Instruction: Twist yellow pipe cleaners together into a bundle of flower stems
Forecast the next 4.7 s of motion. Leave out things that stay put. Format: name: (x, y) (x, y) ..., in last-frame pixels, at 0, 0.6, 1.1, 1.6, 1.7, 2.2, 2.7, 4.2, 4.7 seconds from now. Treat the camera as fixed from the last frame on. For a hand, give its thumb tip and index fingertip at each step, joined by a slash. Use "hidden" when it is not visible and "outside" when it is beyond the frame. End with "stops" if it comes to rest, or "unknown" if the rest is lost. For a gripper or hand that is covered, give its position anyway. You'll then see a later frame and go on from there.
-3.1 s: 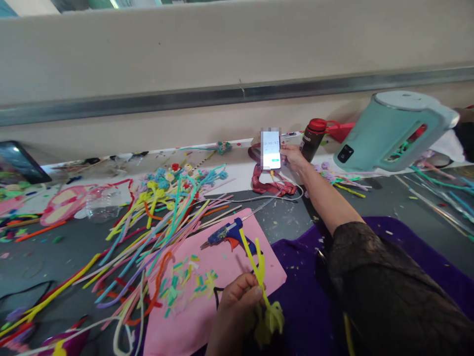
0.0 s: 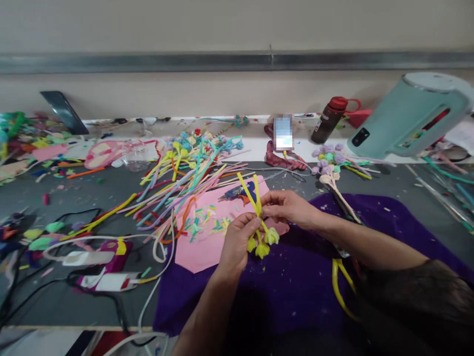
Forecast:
yellow pipe cleaner flower bundle: (260, 218) (264, 222) (268, 231) (266, 220) (265, 221) (263, 217) (265, 223) stops
left hand: (262, 219)/(260, 224) (266, 222)/(263, 228) (269, 229)/(274, 242) (270, 227)/(264, 224) (269, 226)/(263, 226) (262, 224)/(263, 225) (268, 225)/(264, 229) stops
right hand: (262, 213)/(259, 211) (265, 221)/(270, 221) (275, 229)/(271, 224) (269, 221)/(271, 219) stops

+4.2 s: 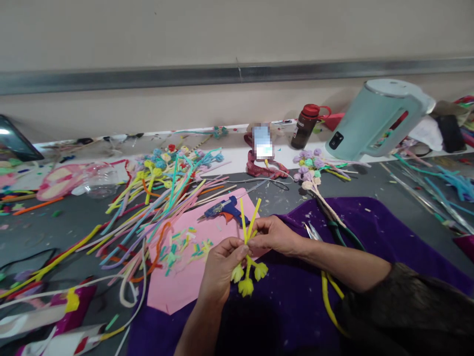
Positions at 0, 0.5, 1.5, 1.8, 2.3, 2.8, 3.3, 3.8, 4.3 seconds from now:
yellow pipe cleaner flower bundle: (247, 247) (248, 248) (251, 248) (247, 248) (246, 263) (246, 265) (248, 264) (244, 266) (246, 267)
left hand: (250, 247)/(245, 250) (252, 250)/(248, 251) (249, 244)/(250, 250) (248, 244)/(248, 250) (247, 248)/(251, 257) (250, 250)/(250, 264) (256, 253)/(251, 255) stops
right hand: (248, 247)/(251, 242) (250, 248)/(252, 244) (251, 244)/(254, 242) (251, 239)/(253, 241) (251, 246)/(252, 248) (254, 249)/(249, 247) (253, 245)/(255, 248) (252, 251)/(257, 252) (255, 253)/(257, 252)

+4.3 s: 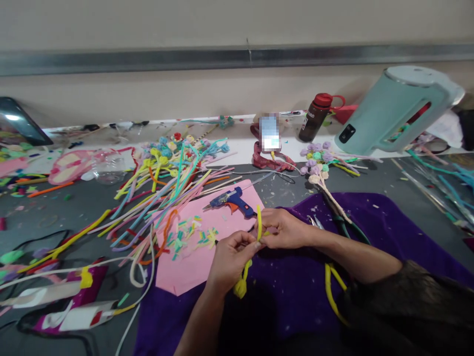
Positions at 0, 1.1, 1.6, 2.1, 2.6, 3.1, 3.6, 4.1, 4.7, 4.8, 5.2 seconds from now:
yellow pipe cleaner flower bundle: (250, 255) (257, 256) (251, 249) (248, 252) (250, 256) (253, 254) (259, 244) (254, 247) (255, 248) stops
smartphone with lit screen: (270, 133) (270, 133) (270, 133) (270, 133) (270, 133) (270, 133) (270, 133) (270, 133) (268, 135) (267, 136) (268, 142)
left hand: (262, 246)/(257, 247) (263, 244)/(263, 254) (256, 238)/(255, 244) (254, 239)/(255, 246) (256, 238)/(257, 248) (261, 241)/(258, 247) stops
right hand: (260, 243)/(262, 242) (262, 246)/(265, 244) (268, 236)/(256, 225) (265, 239)/(254, 236) (262, 241)/(259, 236) (262, 241)/(265, 239) (265, 240)/(265, 243) (285, 158)/(283, 156) (277, 146)/(276, 146) (277, 146)/(276, 146) (282, 151)/(285, 155)

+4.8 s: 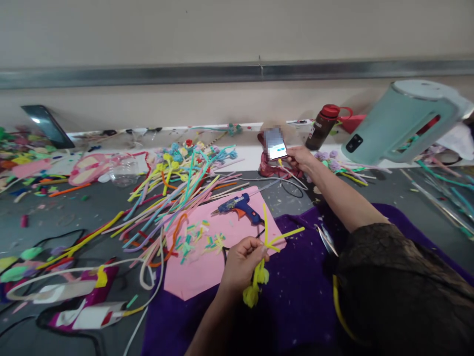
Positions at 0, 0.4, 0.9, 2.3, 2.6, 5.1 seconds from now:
yellow pipe cleaner flower bundle: (264, 254) (266, 256) (266, 256) (269, 251) (262, 247) (392, 299)
left hand: (268, 245)/(265, 253) (268, 248)/(266, 257) (269, 248)/(268, 255) (273, 247)/(271, 255) (265, 240)/(263, 246) (364, 232)/(370, 240)
right hand: (285, 153)/(284, 154) (291, 159)/(293, 163) (292, 156)/(286, 159) (280, 151)/(279, 152) (288, 149)/(287, 149) unknown

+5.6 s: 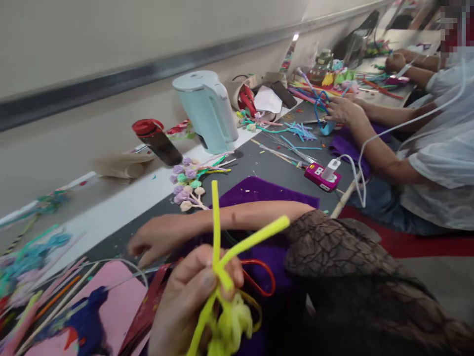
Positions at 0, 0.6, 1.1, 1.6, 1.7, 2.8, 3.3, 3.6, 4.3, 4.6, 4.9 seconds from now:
yellow pipe cleaner flower bundle: (222, 282) (180, 270) (149, 298) (157, 294) (158, 290) (158, 284) (160, 282) (160, 283) (156, 284) (157, 282) (161, 279)
left hand: (216, 267)/(222, 287) (182, 262)/(185, 265) (148, 290)/(158, 290) (159, 287)/(165, 288) (160, 283)/(165, 285) (163, 276)/(160, 279) (156, 279)/(162, 275) (163, 278)/(162, 278) (158, 277)/(161, 278) (161, 277)/(162, 277) (164, 277)/(165, 277)

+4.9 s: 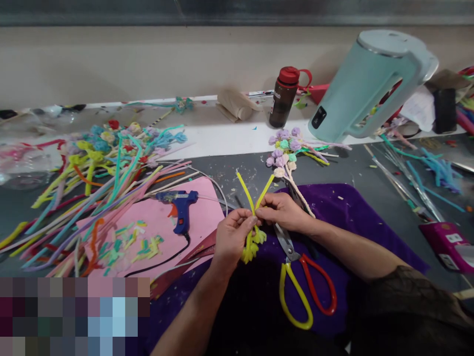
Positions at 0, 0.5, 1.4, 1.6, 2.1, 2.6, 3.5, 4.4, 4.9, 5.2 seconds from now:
left hand: (258, 219)/(254, 218) (258, 223)/(255, 219) (257, 217)/(255, 221) (257, 217)/(254, 218) (259, 219)/(254, 217) (259, 221)/(258, 234) (257, 221)/(254, 220) (254, 221)/(253, 227) (256, 222)/(253, 218) (255, 220)/(253, 220)
right hand: (256, 213)/(260, 218) (256, 213)/(264, 218) (255, 212)/(259, 216) (257, 213)/(259, 215) (257, 213)/(260, 213) (258, 218)/(260, 219) (256, 214)/(259, 215) (261, 224)/(253, 220) (259, 217)/(256, 217) (256, 216)/(258, 219)

